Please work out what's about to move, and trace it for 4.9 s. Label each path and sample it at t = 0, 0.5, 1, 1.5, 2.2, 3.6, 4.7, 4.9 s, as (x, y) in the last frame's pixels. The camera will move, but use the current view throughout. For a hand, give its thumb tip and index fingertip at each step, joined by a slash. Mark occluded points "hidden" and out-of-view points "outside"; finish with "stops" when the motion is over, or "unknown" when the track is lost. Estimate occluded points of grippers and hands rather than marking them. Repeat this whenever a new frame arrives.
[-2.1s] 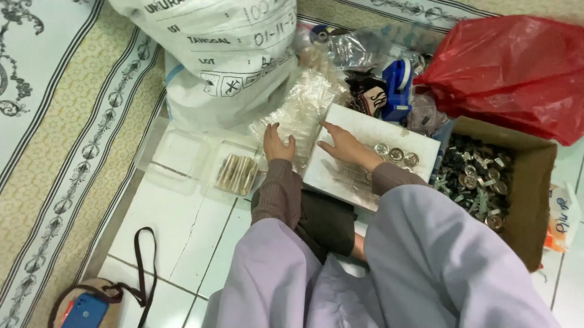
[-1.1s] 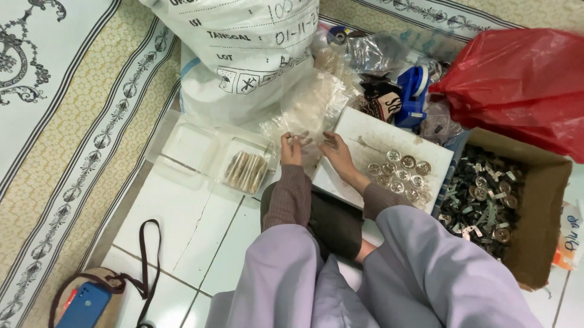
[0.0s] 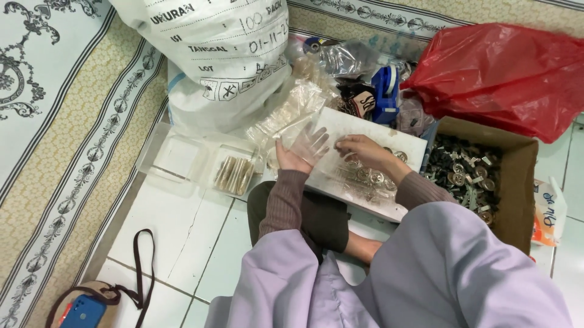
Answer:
clear plastic bag: (306, 141) (326, 146) (372, 164) (362, 168) (345, 181) (370, 159) (360, 157) (359, 163)
left hand: (274, 134)/(308, 123) (270, 151)/(325, 128) (350, 171)/(344, 152) (361, 174)/(354, 168) (364, 180)/(354, 181) (349, 183)/(372, 177) (348, 195)/(355, 183) (336, 193)/(354, 182)
right hand: (337, 144)/(335, 147) (381, 148)/(374, 148) (413, 142)/(381, 145) (380, 166)/(367, 164) (370, 178)/(363, 173) (368, 184)/(373, 180) (375, 170)/(372, 170) (417, 133)/(410, 135)

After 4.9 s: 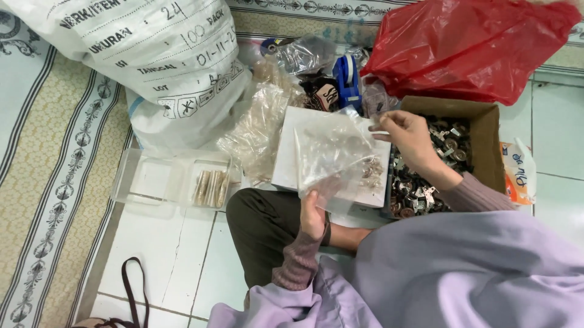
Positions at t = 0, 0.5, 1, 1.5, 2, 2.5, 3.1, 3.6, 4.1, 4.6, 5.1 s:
clear plastic bag: (332, 157) (323, 153) (318, 158) (319, 157) (322, 157) (321, 157) (313, 156) (332, 155) (308, 168) (261, 147) (300, 158)
left hand: (315, 190)/(332, 176) (302, 173)/(308, 156) (306, 168)/(313, 165) (312, 169)/(315, 166) (315, 169)/(316, 167) (312, 171)/(315, 167) (318, 166)/(309, 161) (295, 163)/(267, 167) (345, 183)/(337, 171) (276, 161)/(273, 159) (339, 163)/(335, 159)
right hand: (382, 118)/(376, 120) (370, 167)/(366, 164) (360, 166)/(371, 166) (373, 123)/(369, 115) (366, 116)/(364, 115) (368, 126)/(367, 121) (345, 137)/(339, 140) (349, 157)/(352, 160) (339, 176)/(340, 180) (365, 147)/(364, 146) (371, 143)/(368, 131)

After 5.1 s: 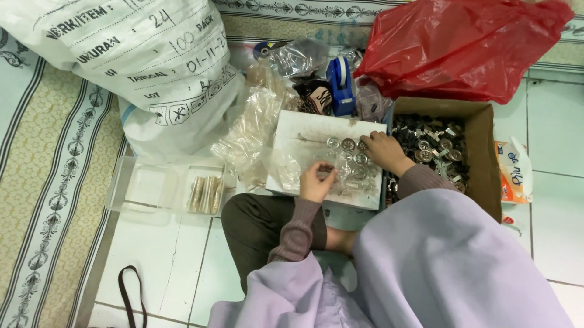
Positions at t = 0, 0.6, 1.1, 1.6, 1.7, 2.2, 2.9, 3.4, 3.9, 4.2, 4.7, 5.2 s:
clear plastic bag: (297, 168) (300, 164) (303, 164) (265, 151) (271, 153) (314, 167) (314, 169) (319, 166) (254, 137) (259, 143) (309, 163) (309, 160)
round metal buckle: (362, 146) (352, 145) (337, 156) hidden hidden hidden hidden hidden hidden hidden hidden hidden
round metal buckle: (361, 159) (361, 159) (361, 159) (361, 159) (362, 158) (361, 161) (362, 146) (343, 159) hidden hidden hidden hidden
round metal buckle: (360, 173) (360, 173) (360, 173) (360, 173) (360, 173) (360, 173) (360, 173) (360, 173) (360, 173) (360, 173) (360, 162) (356, 154)
left hand: (336, 172)/(332, 167) (337, 165)/(332, 161) (331, 161)/(328, 159) (277, 160)/(273, 160) (283, 161)/(279, 161) (347, 159)/(343, 156) (348, 159)/(343, 157) (334, 154)/(331, 153) (250, 139)/(248, 137) (266, 136)/(264, 132) (342, 165)/(340, 160) (340, 162)/(337, 158)
right hand: (368, 149)/(364, 137) (348, 157)/(347, 155) (336, 154)/(339, 151) (363, 161)/(366, 148) (362, 163)/(365, 150) (361, 167)/(361, 154) (360, 142)/(364, 138) (340, 157)/(341, 150) (357, 133)/(355, 131) (359, 172)/(359, 163) (361, 167)/(362, 162) (354, 158)/(355, 153)

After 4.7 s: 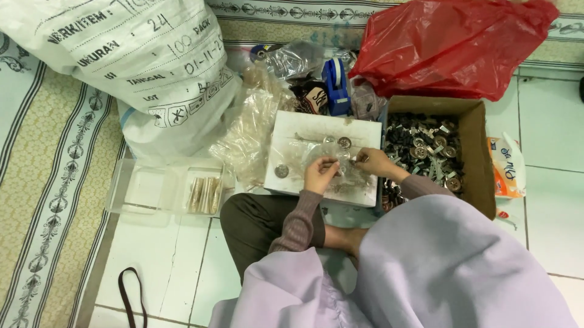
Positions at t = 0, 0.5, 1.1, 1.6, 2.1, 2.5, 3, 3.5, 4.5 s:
clear plastic bag: (306, 164) (305, 161) (303, 161) (273, 148) (288, 144) (300, 161) (301, 159) (299, 159) (269, 144)
round metal buckle: (355, 159) (348, 152) (335, 158) hidden hidden hidden hidden hidden hidden
round metal buckle: (340, 169) (340, 169) (340, 169) (340, 169) (340, 170) (341, 171) (342, 157) (331, 145) hidden
left hand: (338, 164)/(336, 160) (336, 162)/(333, 158) (332, 156)/(330, 153) (274, 142)/(273, 140) (305, 145)/(302, 141) (321, 151)/(318, 148) (324, 152)/(320, 149) (324, 155)/(321, 152) (276, 140)/(273, 138)
right hand: (357, 166)/(358, 162) (349, 157)/(350, 152) (341, 157)/(343, 153) (348, 144)/(348, 141) (341, 175)/(348, 168) (340, 178)/(348, 167) (337, 160)/(343, 158) (331, 146)/(335, 142) (345, 160)/(341, 137)

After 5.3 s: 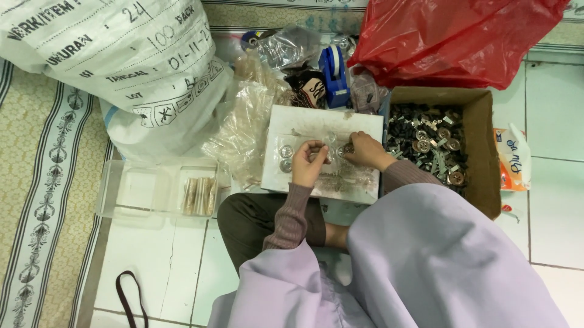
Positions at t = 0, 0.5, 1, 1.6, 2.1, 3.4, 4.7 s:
clear plastic bag: (302, 153) (302, 150) (301, 149) (254, 145) (305, 148) (290, 140) (269, 152)
round metal buckle: (348, 147) (341, 136) (327, 145) hidden hidden hidden hidden
left hand: (326, 148)/(323, 145) (325, 147)/(322, 143) (321, 146)/(319, 142) (247, 140)/(242, 138) (317, 143)/(313, 141) (302, 142)/(299, 139) (262, 143)/(259, 143)
right hand: (346, 156)/(353, 141) (342, 135)/(346, 133) (326, 154)/(328, 149) (346, 154)/(349, 145) (344, 148)/(347, 145) (338, 144)/(332, 129) (331, 155)/(334, 143)

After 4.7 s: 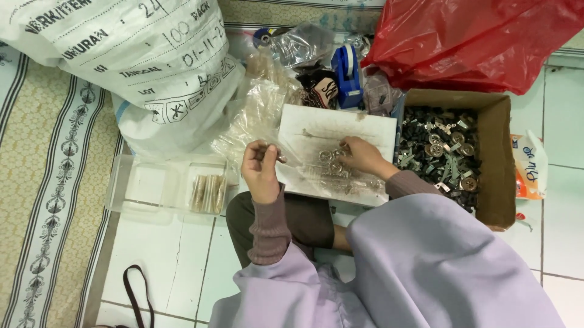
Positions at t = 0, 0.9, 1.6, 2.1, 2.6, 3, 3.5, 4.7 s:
clear plastic bag: (278, 155) (301, 149) (265, 150) (305, 153) (306, 152) (304, 150) (279, 151) (312, 146)
round metal buckle: (325, 156) (325, 156) (325, 156) (332, 159) (337, 138) (327, 139) hidden hidden
left hand: (272, 145)/(268, 145) (327, 147)/(322, 144) (256, 147)/(253, 147) (321, 149)/(319, 146) (320, 148)/(318, 145) (320, 145)/(318, 142) (276, 146)/(274, 145) (320, 148)/(318, 144)
right hand: (340, 158)/(343, 146) (332, 145)/(337, 141) (337, 133)/(338, 127) (327, 164)/(330, 149) (338, 143)/(341, 137) (331, 144)/(333, 136) (341, 135)/(342, 128) (333, 171)/(338, 155)

